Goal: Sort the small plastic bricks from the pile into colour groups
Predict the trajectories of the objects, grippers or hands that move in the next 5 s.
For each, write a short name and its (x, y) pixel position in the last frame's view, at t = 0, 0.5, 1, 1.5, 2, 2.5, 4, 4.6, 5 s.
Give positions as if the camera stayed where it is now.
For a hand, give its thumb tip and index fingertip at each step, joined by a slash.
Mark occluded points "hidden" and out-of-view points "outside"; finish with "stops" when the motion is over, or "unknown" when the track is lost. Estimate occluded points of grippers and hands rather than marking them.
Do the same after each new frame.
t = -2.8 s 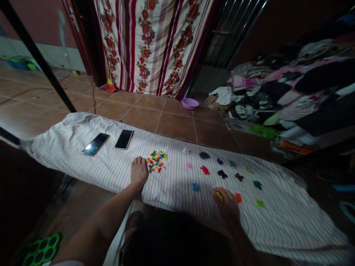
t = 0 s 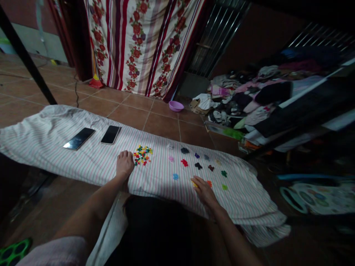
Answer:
small orange brick: hidden hidden hidden hidden hidden hidden (149, 162) (157, 167) (161, 170)
right hand: (196, 186)/(190, 181) (196, 187)/(190, 181) (196, 187)/(191, 181) (195, 188)/(191, 182) (194, 187)/(191, 183) (194, 186)/(192, 181) (150, 163)/(149, 163) (156, 169)/(154, 166) (161, 173)/(158, 170)

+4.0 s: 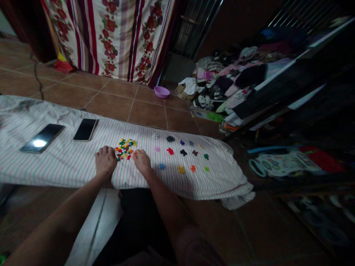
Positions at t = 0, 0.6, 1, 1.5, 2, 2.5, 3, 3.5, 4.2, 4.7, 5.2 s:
small orange brick: (134, 154) (142, 158) (146, 161) (182, 175) (194, 174) (195, 173) (192, 169) (193, 171) (194, 171) (194, 171) hidden
right hand: (134, 155)/(133, 155) (142, 161)/(139, 158) (146, 164)/(142, 161) (181, 176)/(178, 173) (196, 178)/(193, 174) (197, 175)/(194, 171) (192, 171)/(190, 166) (192, 172)/(190, 170) (193, 171)/(190, 170) (194, 172)/(190, 169) (178, 161)/(173, 158)

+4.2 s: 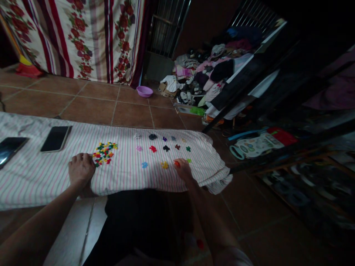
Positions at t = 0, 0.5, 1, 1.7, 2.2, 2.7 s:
pile of mixed-colour bricks: (105, 154) (105, 154) (105, 154) (101, 155) (98, 155) (104, 156)
left hand: (92, 159)/(89, 158) (92, 159)/(89, 158) (91, 158)/(89, 158) (88, 157)/(91, 157) (90, 158)/(92, 155) (98, 158)/(96, 151)
right hand: (176, 165)/(174, 164) (177, 165)/(174, 163) (159, 157)/(155, 155) (97, 150)/(97, 143) (98, 162)/(93, 154) (111, 155)/(110, 148)

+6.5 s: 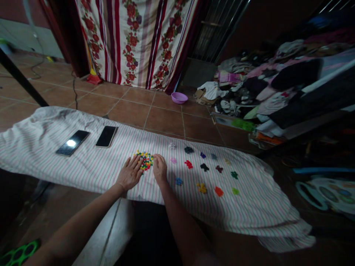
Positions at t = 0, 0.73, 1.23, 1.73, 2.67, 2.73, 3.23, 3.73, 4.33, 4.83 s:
small dark green brick: hidden hidden hidden hidden (151, 163) (150, 164) (162, 165) (190, 171) (228, 179) (237, 180)
left hand: (141, 171)/(143, 160) (138, 168)/(137, 157) (138, 167)/(137, 157) stops

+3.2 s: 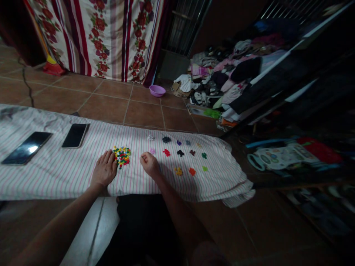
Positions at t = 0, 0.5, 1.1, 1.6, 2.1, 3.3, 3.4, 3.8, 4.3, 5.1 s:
small dark green brick: (142, 157) (168, 158) (200, 160) (207, 159) (206, 158) hidden hidden hidden hidden hidden
right hand: (143, 158)/(141, 158) (170, 161)/(166, 159) (201, 163)/(198, 159) (209, 162)/(207, 159) (208, 160)/(207, 157) (136, 162)/(131, 159) (135, 160)/(130, 156) (132, 156)/(129, 153) (131, 156)/(130, 154) (135, 160)/(133, 157)

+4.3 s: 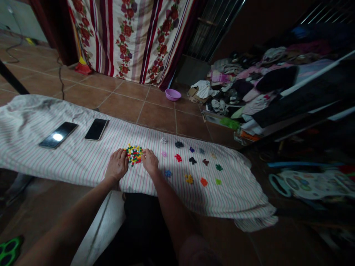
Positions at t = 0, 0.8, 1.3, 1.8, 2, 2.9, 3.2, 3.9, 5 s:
small lime green brick: (143, 154) (146, 158) (156, 160) (181, 165) (196, 172) (220, 186) (219, 186) (219, 184) (217, 181)
right hand: (143, 155)/(142, 153) (146, 160)/(145, 157) (155, 162)/(154, 159) (182, 170)/(180, 165) (197, 175)/(195, 170) (222, 189)/(218, 183) (221, 189)/(218, 184) (221, 189)/(218, 183) (216, 182)/(217, 179)

